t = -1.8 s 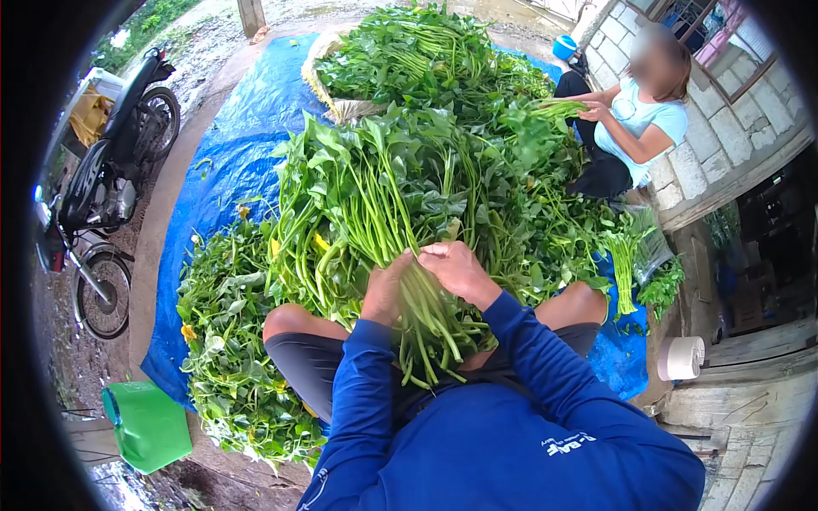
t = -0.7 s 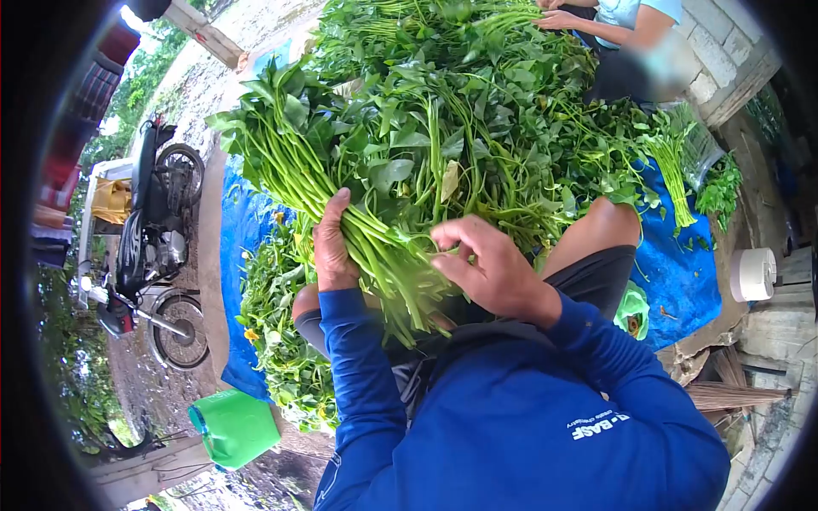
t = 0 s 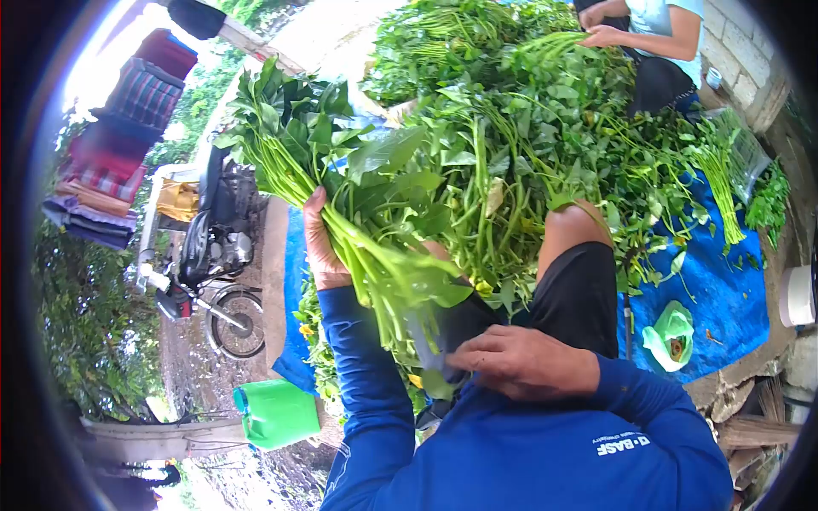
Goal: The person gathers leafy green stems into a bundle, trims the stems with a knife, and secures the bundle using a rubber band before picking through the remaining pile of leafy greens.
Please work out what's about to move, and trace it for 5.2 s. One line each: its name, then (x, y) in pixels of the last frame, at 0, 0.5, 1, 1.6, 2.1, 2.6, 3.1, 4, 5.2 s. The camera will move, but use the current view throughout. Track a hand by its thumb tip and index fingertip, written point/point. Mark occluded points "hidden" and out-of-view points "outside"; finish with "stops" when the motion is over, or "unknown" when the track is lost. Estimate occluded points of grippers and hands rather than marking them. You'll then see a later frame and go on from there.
bundle of leafy green stems: (326, 204) (268, 242) (416, 123) (584, 207) (533, 266) (477, 310) (490, 320) (498, 308) (501, 308)
left hand: (316, 190)/(342, 168) (248, 234)/(274, 201) (347, 172)/(337, 125) (503, 236)/(502, 196) (486, 301)/(489, 274) (415, 322)/(407, 309) (448, 315)/(435, 305) (461, 316)/(460, 302) (465, 321)/(463, 307)
right hand: (481, 382)/(456, 363) (449, 320)/(443, 311) (489, 336)/(489, 324) (461, 220)/(469, 204) (491, 279)/(488, 264) (502, 331)/(493, 307) (504, 355)/(498, 343) (508, 355)/(501, 342) (514, 319)/(525, 309)

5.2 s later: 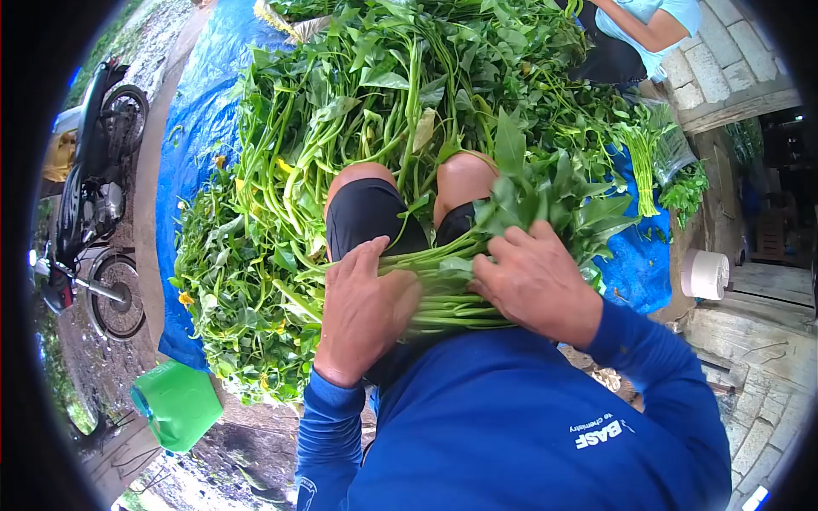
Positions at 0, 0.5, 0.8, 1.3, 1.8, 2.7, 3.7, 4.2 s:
bundle of leafy green stems: (460, 275) (465, 276) (469, 281) (483, 284) (493, 278) (501, 272) (510, 274) (503, 286)
left hand: (411, 291)/(406, 272) (420, 258)/(417, 249) (439, 294)/(437, 273) (464, 283)/(465, 265) (463, 273)/(453, 260) (488, 244)/(458, 268) (498, 263)/(475, 264) (494, 270)/(450, 283)
right hand: (478, 288)/(490, 276) (486, 289)/(500, 280) (485, 296)/(501, 282) (507, 293)/(517, 259) (529, 309)/(518, 267) (513, 310)/(529, 270) (533, 288)/(548, 271) (651, 235)/(651, 202)

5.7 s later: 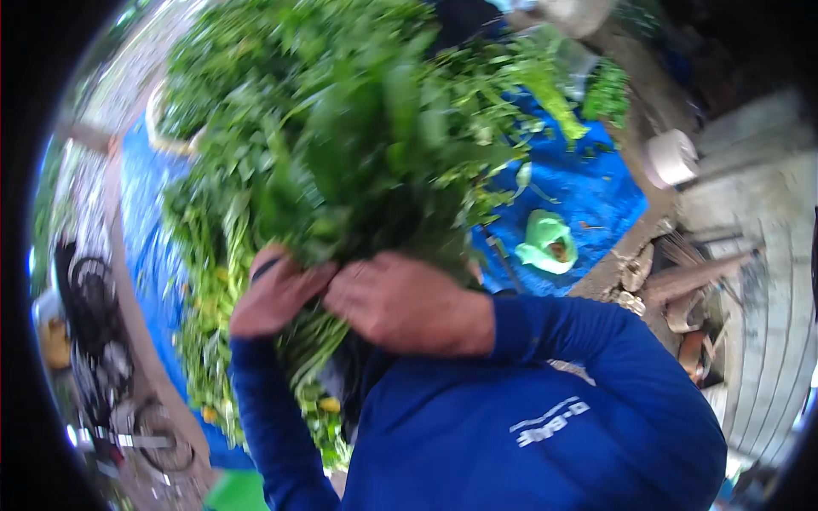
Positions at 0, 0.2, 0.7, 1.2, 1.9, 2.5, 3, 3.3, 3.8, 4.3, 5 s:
bundle of leafy green stems: (364, 230) (357, 275) (370, 291) (355, 291) (373, 277) (380, 266) (384, 258) (387, 254) (394, 262) (368, 316) (329, 310)
left hand: (315, 283)/(327, 264) (323, 277)/(324, 257) (353, 293)/(356, 240) (351, 340)/(324, 265) (368, 298)/(348, 268) (386, 285)/(352, 265) (379, 285)/(352, 268) (376, 286)/(349, 267) (400, 316)/(366, 262) (373, 359)/(345, 325) (282, 356)/(259, 329)
right hand: (362, 321)/(339, 297) (379, 321)/(358, 303) (321, 205)/(300, 196) (392, 289)/(326, 236) (419, 263)/(350, 220) (421, 250)/(363, 201) (431, 220)/(381, 198) (502, 123)/(467, 96) (450, 255)/(434, 249) (294, 325)/(303, 319) (323, 340)/(279, 307)

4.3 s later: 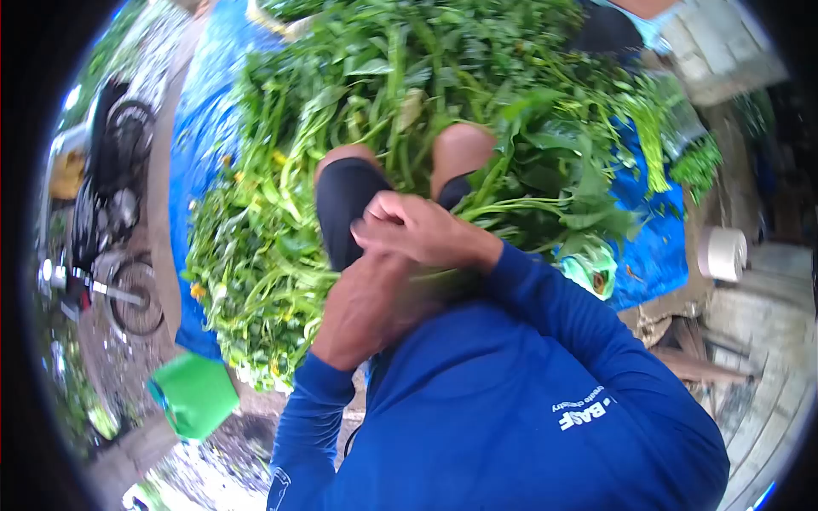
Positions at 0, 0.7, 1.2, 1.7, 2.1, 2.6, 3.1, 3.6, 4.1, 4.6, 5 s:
bundle of leafy green stems: (441, 262) (411, 238) (419, 201) hidden (399, 268) (471, 252) (473, 236) (501, 237) (490, 242) (431, 210) (361, 198)
left hand: (422, 306)/(411, 260) (326, 265)/(318, 226) (335, 248)/(319, 196) unknown
right hand: (362, 238)/(369, 235) (383, 266)/(354, 211) (399, 236)/(381, 178) unknown

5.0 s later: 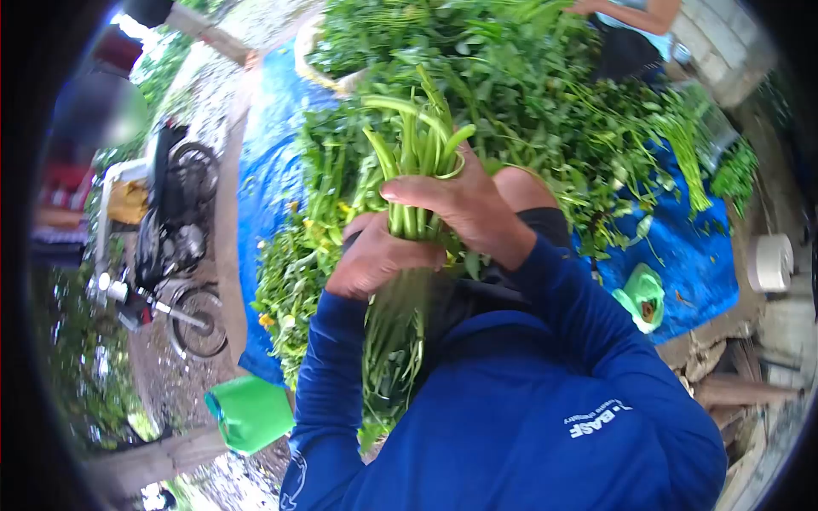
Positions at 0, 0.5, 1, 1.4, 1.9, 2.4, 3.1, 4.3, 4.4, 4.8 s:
bundle of leafy green stems: (406, 243) (265, 311) (234, 333) (248, 374) (248, 362) (251, 359) (230, 336) (181, 273) (188, 266) (206, 240)
single long leafy green stem: (438, 125) (438, 125) (438, 125) (438, 125) (438, 125) (437, 126) (409, 4) (243, 177) (238, 199) (251, 187)
left hand: (442, 260)/(439, 236) (241, 289)/(245, 266) (178, 304)/(180, 293) (198, 360)/(193, 351) (208, 350)/(198, 340) (210, 343)/(199, 332) (191, 322)/(186, 309) (132, 247)/(146, 189) (139, 223)/(151, 183) (138, 198)/(167, 156)
right hand: (394, 193)/(403, 137) (586, 217)/(582, 215) (515, 133)/(512, 127) (480, 178)/(479, 177) (484, 170)/(475, 166) (445, 167)/(439, 167) outside (166, 302)/(144, 228) (174, 327)/(140, 257) (176, 245)/(158, 205)

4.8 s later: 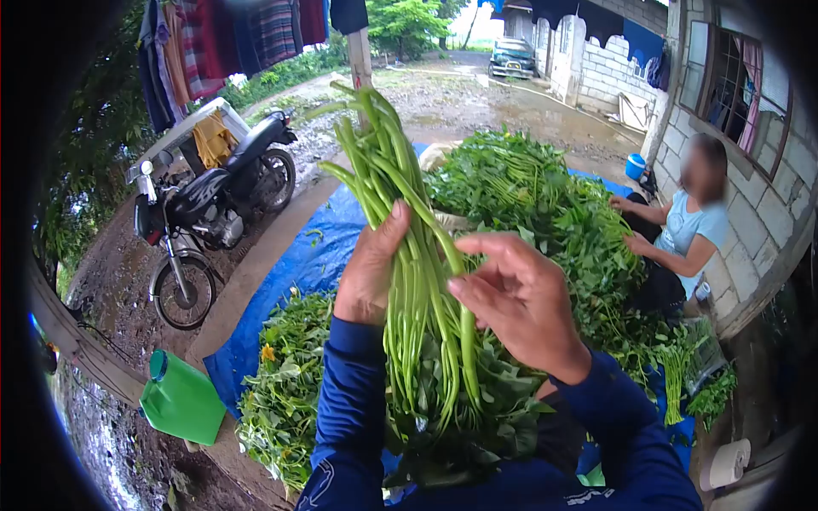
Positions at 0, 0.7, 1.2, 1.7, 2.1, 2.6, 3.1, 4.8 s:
bundle of leafy green stems: (415, 287) (418, 281) (417, 262) (331, 303) (459, 409) (463, 404) (455, 393) (345, 354)
single long leafy green stem: (460, 281) (427, 267) (458, 271) hidden hidden hidden hidden hidden
left hand: (393, 209)/(422, 205) (398, 154)/(403, 153) (375, 150)/(376, 158) (330, 189)/(352, 190) (490, 380)/(491, 369) (488, 392)/(487, 385) (458, 376)/(467, 376) (353, 297)/(347, 282)
right hand: (458, 287)/(457, 251) (425, 245)/(444, 245) (476, 297)/(480, 279) (489, 411)/(488, 399) (474, 420)/(475, 416) (504, 394)/(499, 400) (481, 356)/(475, 357) (578, 427)/(579, 430)

